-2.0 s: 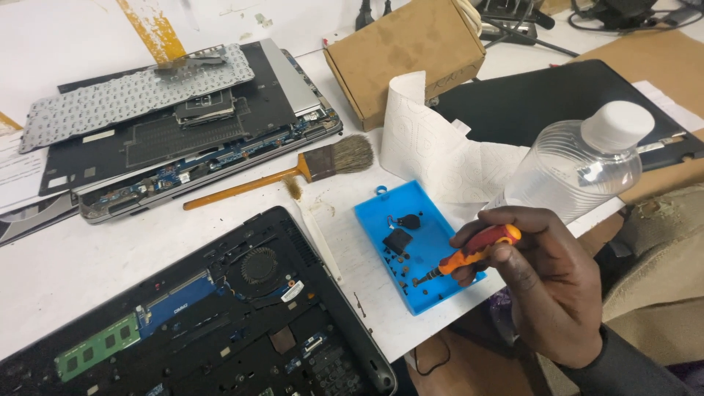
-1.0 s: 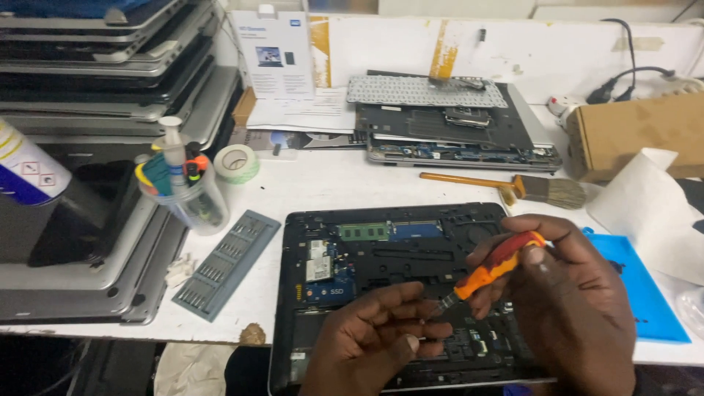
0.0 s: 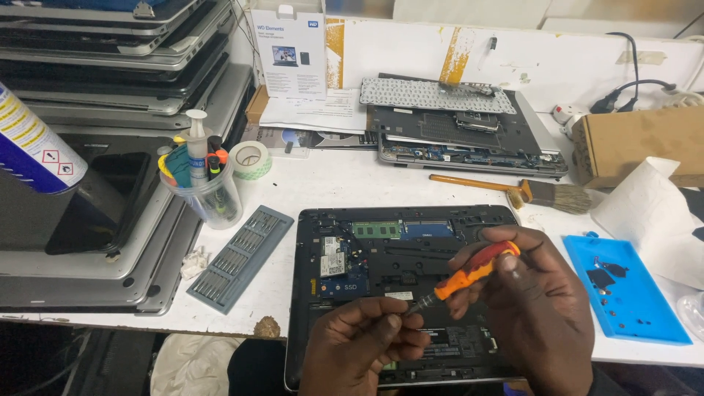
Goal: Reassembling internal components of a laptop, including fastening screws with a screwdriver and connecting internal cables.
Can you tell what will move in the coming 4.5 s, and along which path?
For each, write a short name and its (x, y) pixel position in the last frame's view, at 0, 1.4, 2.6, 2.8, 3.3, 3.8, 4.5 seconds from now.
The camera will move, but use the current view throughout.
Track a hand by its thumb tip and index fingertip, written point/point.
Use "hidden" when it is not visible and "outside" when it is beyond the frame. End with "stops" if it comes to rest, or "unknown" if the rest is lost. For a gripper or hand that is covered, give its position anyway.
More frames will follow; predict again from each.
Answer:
orange and red screwdriver: (468, 274) (467, 285) (429, 245) (421, 242) (371, 224) (360, 224) (362, 223)
left hand: (396, 318)/(406, 304) (394, 322)/(401, 305) (313, 301)/(327, 293) (306, 292)/(323, 289) (316, 291)/(328, 289) stops
right hand: (505, 261)/(483, 239) (502, 286)/(487, 259) (459, 235)/(448, 217) (447, 230)/(437, 216) (381, 215)/(375, 203) (368, 215)/(362, 207) (369, 215)/(363, 206)

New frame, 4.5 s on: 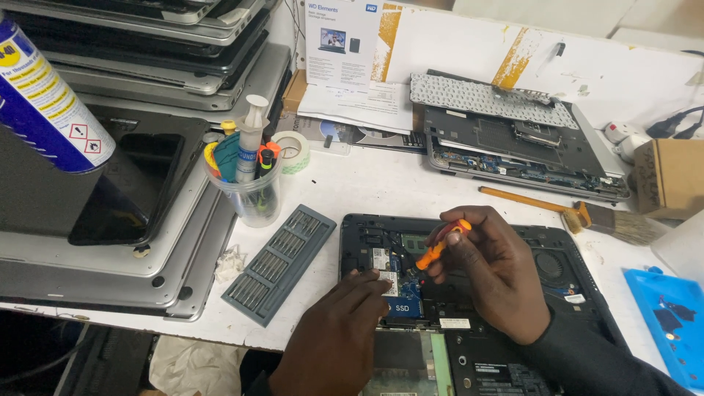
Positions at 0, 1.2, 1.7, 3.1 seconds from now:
right hand: (452, 237)/(440, 225) (440, 262)/(444, 235) (437, 262)/(446, 241) (428, 263)/(465, 250)

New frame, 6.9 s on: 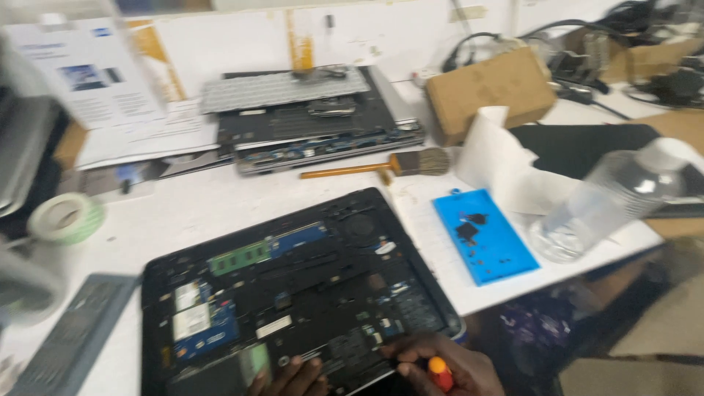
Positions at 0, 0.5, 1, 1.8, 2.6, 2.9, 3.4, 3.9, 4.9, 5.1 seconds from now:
orange and red screwdriver: (440, 373) (517, 236) (502, 233) (494, 228) (492, 226) (493, 236) (389, 290) (384, 292) (390, 300) (394, 274)
right hand: (399, 369)/(400, 363) (514, 243)/(510, 231) (488, 241)/(501, 245) (482, 245)/(485, 247) (479, 238)/(505, 252) (470, 256)/(477, 262) (385, 310)/(383, 313) (381, 311)/(386, 315) (394, 320)/(383, 322) (389, 311)/(383, 300)

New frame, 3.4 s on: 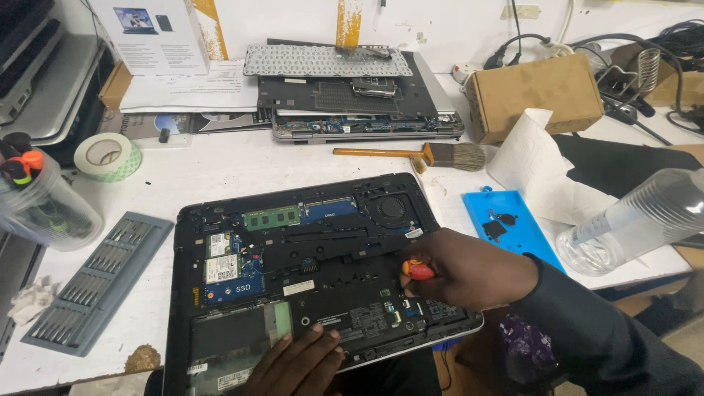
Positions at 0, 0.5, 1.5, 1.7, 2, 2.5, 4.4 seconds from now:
orange and red screwdriver: (417, 270) (411, 272) (417, 279) (424, 255) (400, 256) (428, 240) (526, 245)
left hand: outside/(342, 348) outside/(343, 349) (345, 394)/(343, 349) (343, 394)/(341, 350) (344, 391)/(342, 350) (344, 394)/(343, 349) (312, 381)/(328, 350)
right hand: (411, 288)/(408, 291) (406, 289)/(410, 294) (418, 299)/(407, 299) (414, 290)/(410, 279) (387, 293)/(385, 273) (413, 259)/(405, 258) (517, 253)/(526, 258)

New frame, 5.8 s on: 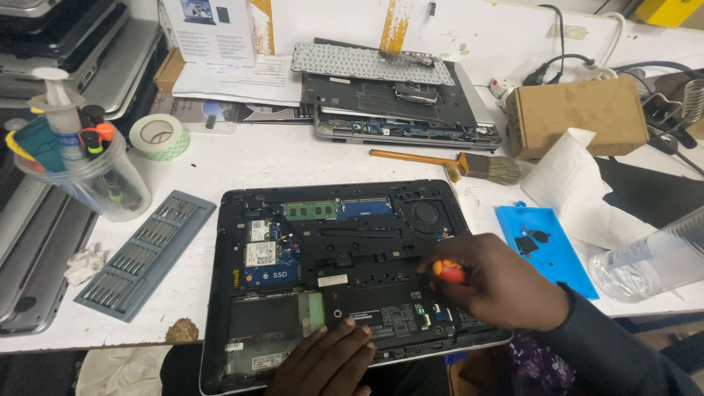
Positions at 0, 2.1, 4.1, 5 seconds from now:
orange and red screwdriver: (447, 271) (555, 248) (573, 256) (437, 277)
left hand: (371, 388)/(375, 347) (331, 379)/(345, 352) unknown
right hand: (434, 285)/(420, 273) (551, 261)/(544, 251) (560, 263)/(551, 262) (426, 291)/(422, 282)

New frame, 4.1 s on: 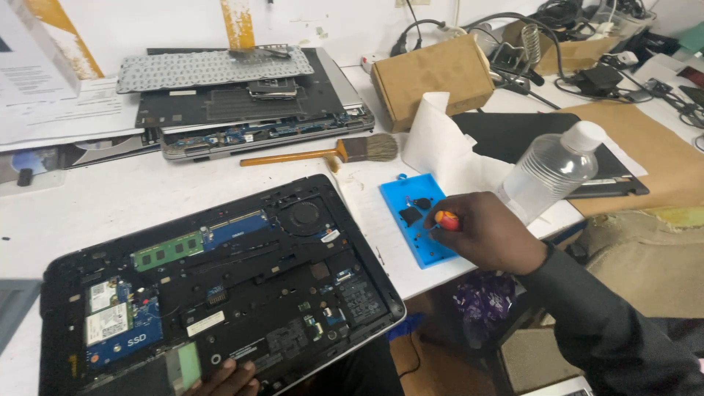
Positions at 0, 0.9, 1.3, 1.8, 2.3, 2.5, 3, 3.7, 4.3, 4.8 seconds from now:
orange and red screwdriver: (444, 221) (309, 289) (234, 317) (237, 299) (408, 197) (430, 207) (440, 235) (436, 225) (426, 227) (423, 230)
black laptop with bottom cover removed: (218, 295) (218, 295) (218, 295) (221, 302) (225, 280) (223, 277) (229, 265) stops
right hand: (435, 231)/(429, 232) (302, 307)/(297, 297) (226, 332)/(217, 333) (230, 315)/(220, 316) (375, 213)/(378, 213) (423, 222)/(420, 220) (433, 253)/(456, 252) (436, 238)/(443, 240) (421, 239)/(430, 239) (420, 245)/(428, 245)

